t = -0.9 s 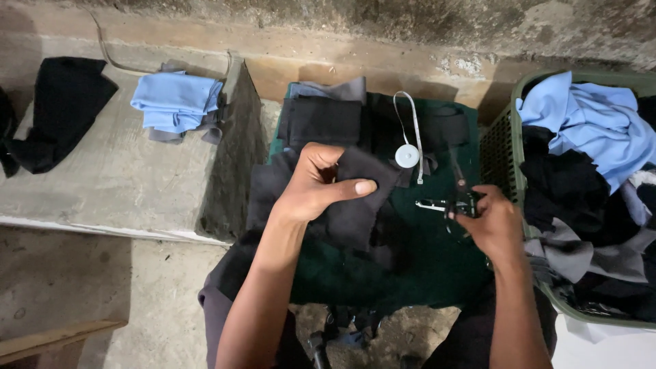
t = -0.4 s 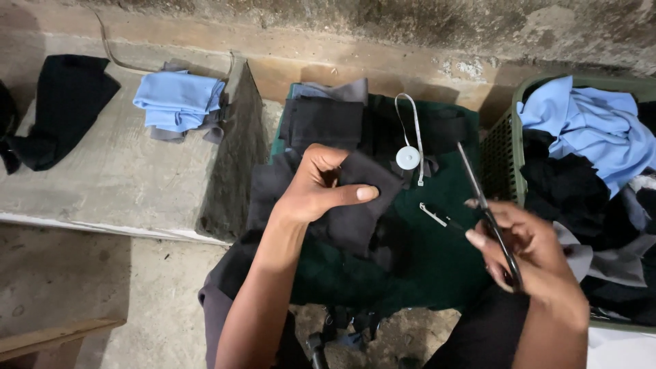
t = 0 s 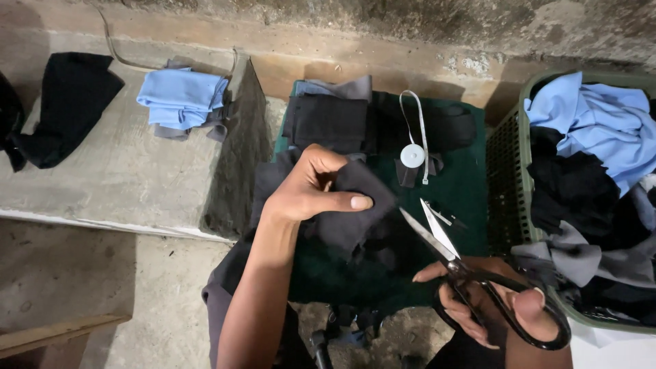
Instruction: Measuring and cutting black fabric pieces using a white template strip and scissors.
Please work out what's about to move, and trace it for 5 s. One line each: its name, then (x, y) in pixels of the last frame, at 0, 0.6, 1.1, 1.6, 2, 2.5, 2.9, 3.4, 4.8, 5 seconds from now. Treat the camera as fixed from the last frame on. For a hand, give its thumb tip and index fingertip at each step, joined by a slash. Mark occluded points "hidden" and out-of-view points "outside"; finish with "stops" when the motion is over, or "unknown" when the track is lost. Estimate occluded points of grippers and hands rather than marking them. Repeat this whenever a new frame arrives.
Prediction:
large black-handled scissors: (474, 275) (480, 276) (465, 269) (452, 269) (451, 268) (447, 262) (445, 263) (442, 263) (437, 259) (435, 260)
dark gray folded fabric piece: (355, 208) (362, 214) (369, 222) (365, 227) (366, 225) (366, 221) (364, 219) (365, 220) (370, 225) (371, 225)
left hand: (369, 203)/(370, 198) (375, 209)/(380, 202) (386, 228)/(378, 223) (384, 235)/(387, 227) (383, 227)/(362, 225) (382, 220)/(387, 216) (380, 215)/(379, 217) (381, 216)/(383, 216) (389, 228)/(371, 224) (389, 228)/(387, 224)
right hand: (524, 282)/(422, 268) (538, 286)/(428, 269) (504, 274)/(415, 260) (492, 280)/(404, 262) (491, 278)/(405, 257) (475, 279)/(407, 252) (454, 283)/(403, 251) (442, 277)/(404, 259) (448, 274)/(396, 253) (428, 269)/(397, 257)

